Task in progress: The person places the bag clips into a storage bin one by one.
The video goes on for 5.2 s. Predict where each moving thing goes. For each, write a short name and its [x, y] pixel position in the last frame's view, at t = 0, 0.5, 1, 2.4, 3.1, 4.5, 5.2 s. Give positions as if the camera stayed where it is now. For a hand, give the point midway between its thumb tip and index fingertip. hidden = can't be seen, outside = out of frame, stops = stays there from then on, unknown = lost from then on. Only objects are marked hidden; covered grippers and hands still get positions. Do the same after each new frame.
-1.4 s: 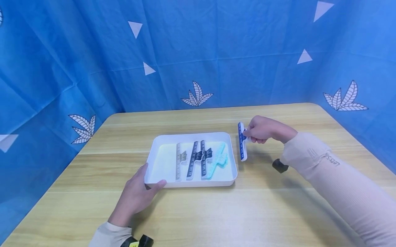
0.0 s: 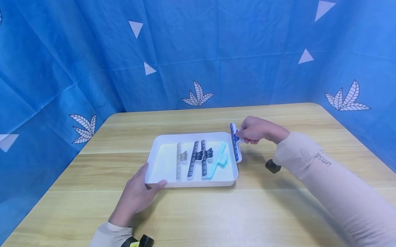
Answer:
blue and white bag clip: [235, 142] [233, 141] [228, 142] [221, 144] [216, 145] [205, 146] [199, 148]
right hand: [238, 139] [236, 139] [231, 139] [223, 142] [218, 142] [207, 144] [200, 145]

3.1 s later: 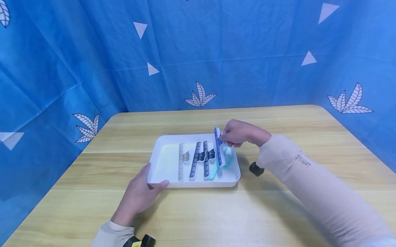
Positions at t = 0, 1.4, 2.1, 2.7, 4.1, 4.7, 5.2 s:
blue and white bag clip: [219, 146] [207, 147] [202, 149] [198, 150] [180, 156] [173, 157] [168, 160]
right hand: [221, 143] [210, 144] [203, 146] [199, 146] [182, 153] [176, 154] [179, 154]

